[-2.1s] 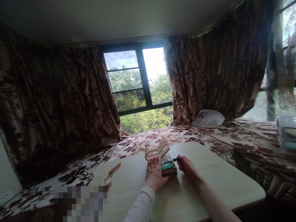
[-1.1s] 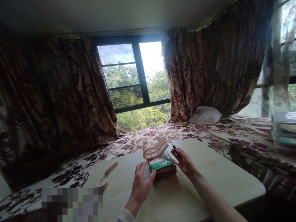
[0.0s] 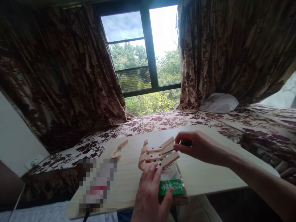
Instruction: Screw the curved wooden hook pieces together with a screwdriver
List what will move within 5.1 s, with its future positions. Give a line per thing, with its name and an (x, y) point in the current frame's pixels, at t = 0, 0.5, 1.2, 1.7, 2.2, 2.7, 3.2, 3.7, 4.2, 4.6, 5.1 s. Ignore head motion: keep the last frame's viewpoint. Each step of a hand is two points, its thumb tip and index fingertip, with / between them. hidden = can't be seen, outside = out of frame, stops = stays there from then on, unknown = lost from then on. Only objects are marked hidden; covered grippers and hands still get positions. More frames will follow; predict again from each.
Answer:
small screwdriver with dark green handle: (182, 143) (164, 150) (160, 151) (158, 151) (157, 150) (157, 150) (157, 148) (157, 148) (158, 147) (159, 149) (159, 150)
left hand: (168, 188)/(160, 166) (175, 186)/(162, 164) (179, 186)/(162, 164) (178, 184)/(162, 163) stops
right hand: (175, 148)/(178, 148) (162, 151)/(165, 151) (160, 152)/(158, 151) (151, 147)/(153, 146) (149, 145)/(151, 145) (149, 149)/(152, 144) (149, 144)/(153, 141) (150, 143)/(153, 142) (153, 141)/(155, 142) (155, 146)/(153, 145) (156, 147)/(155, 148)

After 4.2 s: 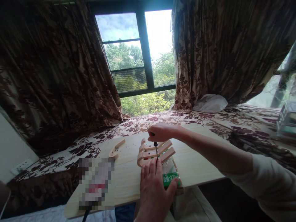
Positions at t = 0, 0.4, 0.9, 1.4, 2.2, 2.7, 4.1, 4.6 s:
right hand: (151, 139)/(152, 140) (153, 143)/(151, 143) (154, 144)/(153, 145) (150, 144)/(151, 144) (150, 140)/(153, 140) (150, 143)/(152, 142) (152, 146)/(153, 144) (147, 143)/(149, 142)

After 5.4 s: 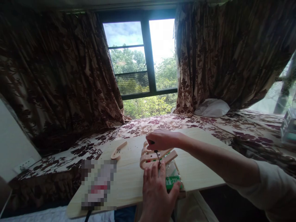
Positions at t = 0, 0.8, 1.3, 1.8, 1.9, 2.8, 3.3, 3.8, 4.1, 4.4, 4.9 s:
right hand: (150, 148)/(150, 146) (155, 147)/(154, 145) (155, 145)/(156, 144) (154, 145)/(153, 144) stops

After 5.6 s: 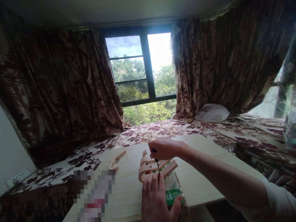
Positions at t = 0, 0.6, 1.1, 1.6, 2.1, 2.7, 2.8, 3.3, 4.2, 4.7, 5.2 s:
right hand: (152, 156)/(153, 154) (152, 155)/(153, 154) (152, 155)/(152, 154) (152, 155)/(153, 153) (152, 155)/(153, 153) (153, 155)/(153, 154) (152, 155)/(153, 155) (154, 157)/(154, 155) (156, 156)/(155, 156) (159, 160)/(156, 157) (159, 160)/(156, 156)

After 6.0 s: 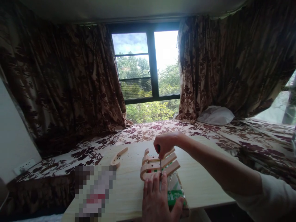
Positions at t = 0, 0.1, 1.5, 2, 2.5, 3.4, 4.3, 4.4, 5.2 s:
right hand: (162, 162)/(159, 155) (164, 162)/(159, 154) (160, 157)/(157, 158) (162, 159)/(158, 156) (162, 158)/(157, 156) (156, 154)/(156, 154) (161, 159)/(159, 159) stops

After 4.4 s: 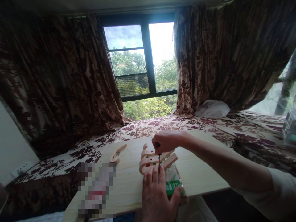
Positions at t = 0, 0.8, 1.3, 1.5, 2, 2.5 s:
right hand: (158, 153)/(156, 151) (157, 151)/(156, 149) (157, 152)/(156, 147) (158, 149)/(156, 147) (152, 145)/(152, 145) (154, 144)/(156, 144)

